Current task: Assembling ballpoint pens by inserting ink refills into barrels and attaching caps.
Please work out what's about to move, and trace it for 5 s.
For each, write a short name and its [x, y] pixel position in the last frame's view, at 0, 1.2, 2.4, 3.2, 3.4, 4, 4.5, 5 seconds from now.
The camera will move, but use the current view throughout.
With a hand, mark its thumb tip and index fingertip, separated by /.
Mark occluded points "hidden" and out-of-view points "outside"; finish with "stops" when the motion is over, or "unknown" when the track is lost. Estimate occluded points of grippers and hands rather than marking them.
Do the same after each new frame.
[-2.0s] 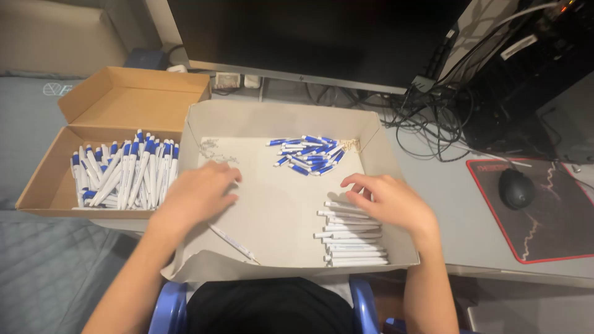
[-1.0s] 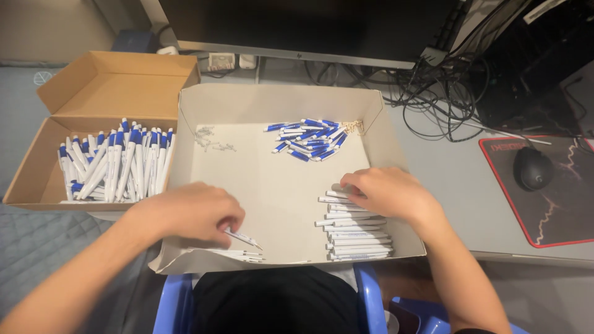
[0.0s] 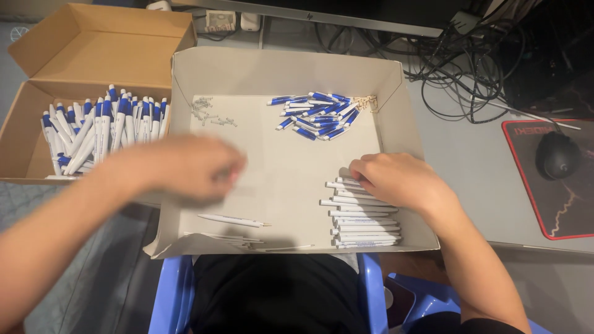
white pen barrel: [357, 182] [351, 179] [386, 175] [372, 186] [374, 188] [358, 189] [343, 193] [338, 177]
white ink refill: hidden [240, 96] [297, 166] [297, 179] [294, 177] [294, 181] [285, 195] [272, 179]
small metal spring: hidden hidden [335, 166] [322, 175] [326, 175] [319, 181] [304, 192] [291, 177]
left hand: [228, 188]/[228, 183] [224, 104]/[211, 105] [283, 172]/[290, 182] [291, 186]/[294, 188] [287, 182]/[289, 186] [289, 184]/[292, 188] [305, 200]/[301, 187] [272, 183]/[267, 181]
right hand: [366, 184]/[364, 183] [358, 184]/[353, 178] [356, 163]/[348, 167] [338, 178]/[336, 178] [342, 175]/[343, 182] [330, 186]/[329, 187] [334, 184]/[319, 192] [339, 179]/[329, 173]

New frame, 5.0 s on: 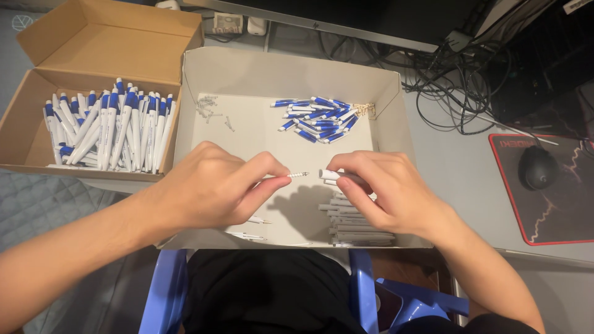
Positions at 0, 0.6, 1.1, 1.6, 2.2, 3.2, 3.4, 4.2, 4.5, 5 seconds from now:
white pen barrel: [342, 176] [325, 175] [324, 155] [311, 170] [312, 173] [303, 172] [287, 169] [261, 163] [263, 166] [269, 171]
blue and white pen cap: hidden hidden hidden hidden hidden [264, 157] [257, 162] [239, 161] [243, 165] [247, 171]
left hand: [280, 179]/[275, 177] [305, 188]/[310, 161] [259, 126]/[264, 127] [250, 119]/[251, 114] [273, 127]/[271, 123] [289, 189]/[283, 163] [282, 185]/[270, 177] [258, 176]/[243, 172] [260, 181]/[244, 173] [261, 187]/[251, 179]
right hand: [343, 178]/[333, 172] [320, 180]/[314, 172] [324, 154]/[327, 148] [320, 171]/[314, 160] [320, 177]/[315, 168] [302, 184]/[301, 176] [295, 174]/[287, 164] [382, 112]/[378, 118] [366, 116]/[372, 116] [293, 159]/[286, 156]

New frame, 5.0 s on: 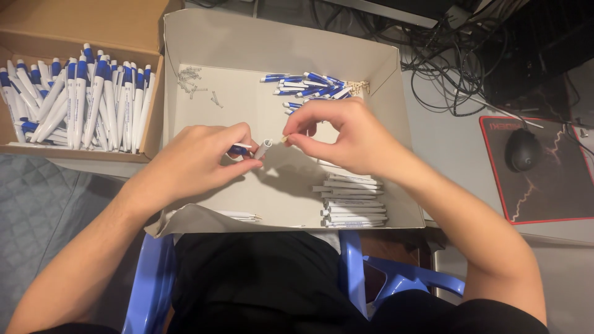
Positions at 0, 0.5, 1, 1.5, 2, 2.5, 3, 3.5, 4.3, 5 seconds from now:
white pen barrel: [263, 149] [264, 152] [267, 153] [264, 154] [263, 151] [289, 139] [297, 147] [286, 152] [303, 149] [299, 155]
blue and white pen cap: [239, 149] [242, 151] [244, 154] [246, 156] [244, 152] [247, 138] [253, 148] [243, 157] [254, 153] [254, 158]
small beige clicker piece: [285, 140] [272, 143] [274, 146] [271, 144] [267, 139] [279, 133] [268, 146] hidden hidden hidden
left hand: [254, 166]/[243, 158] [256, 167]/[244, 160] [255, 173]/[245, 163] [256, 174]/[245, 166] [259, 171]/[249, 163] [257, 146]/[247, 146] [259, 156]/[253, 152] [256, 162]/[246, 167] [265, 156]/[259, 160] [269, 170]/[266, 156]
right hand: [291, 137]/[284, 133] [283, 140]/[273, 139] [284, 142]/[276, 142] [278, 143]/[273, 144] [273, 153]/[259, 138] [284, 142]/[285, 134] [278, 150]/[274, 143] [279, 154]/[268, 152] [333, 149]/[325, 141] [331, 154]/[323, 153]

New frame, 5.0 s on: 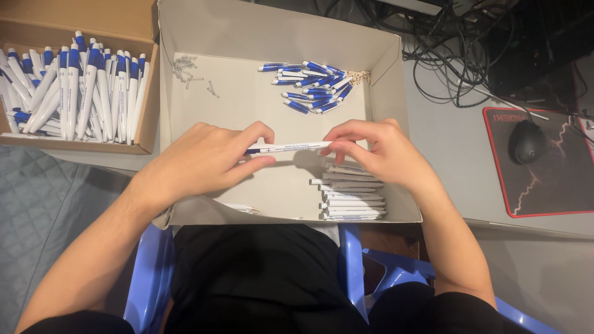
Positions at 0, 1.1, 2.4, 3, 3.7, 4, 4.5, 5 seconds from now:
left hand: [266, 162]/[263, 148] [270, 163]/[263, 153] [268, 161]/[265, 152] [267, 157]/[272, 140] [250, 149]/[262, 141] stops

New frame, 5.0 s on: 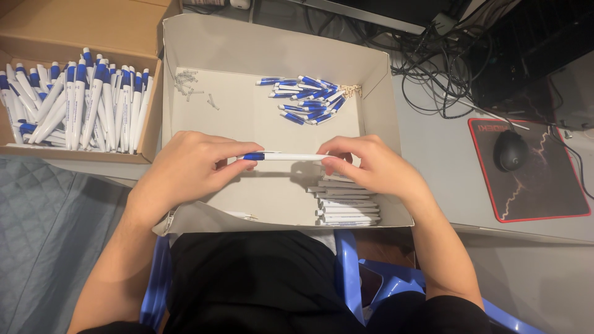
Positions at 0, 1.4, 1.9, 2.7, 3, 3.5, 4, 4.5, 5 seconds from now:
white pen barrel: [299, 157] [298, 157] [299, 159] [301, 157] [303, 160] [245, 107] [58, 98] [93, 113] hidden
blue and white pen cap: [252, 156] [253, 158] [254, 158] [253, 157] [255, 160] [179, 116] [32, 28] [85, 62] hidden
left hand: [249, 161]/[265, 152] [249, 164]/[267, 152] [250, 164]/[267, 154] [249, 163]/[264, 155] [252, 165]/[267, 157] [196, 118]/[188, 108] [44, 40]/[41, 44] [97, 64]/[81, 50] [168, 84]/[176, 90]
right hand: [324, 161]/[315, 160] [327, 157]/[318, 162] [328, 157]/[318, 163] [323, 167]/[321, 170] [325, 161]/[324, 175] [322, 170]/[315, 159] [335, 184]/[333, 180] [336, 180]/[332, 184] [336, 174]/[332, 176]

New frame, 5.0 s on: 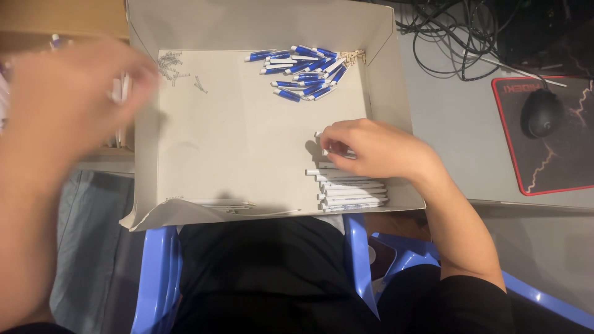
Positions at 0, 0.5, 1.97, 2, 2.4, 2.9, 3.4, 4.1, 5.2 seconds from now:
left hand: [139, 69]/[149, 75] [205, 208]/[213, 194] [182, 82]/[196, 90] [182, 82]/[197, 91] [194, 88]/[198, 96] [183, 92]/[181, 96] [200, 102]/[180, 104] [210, 139]/[206, 145] [225, 150]/[212, 160]
right hand: [336, 155]/[332, 157] [340, 162]/[331, 158] [343, 122]/[341, 119] [344, 120]/[341, 115] [316, 138]/[313, 138] [273, 203]/[275, 184] [270, 212]/[264, 193] [251, 199]/[258, 191] [253, 128]/[249, 130]

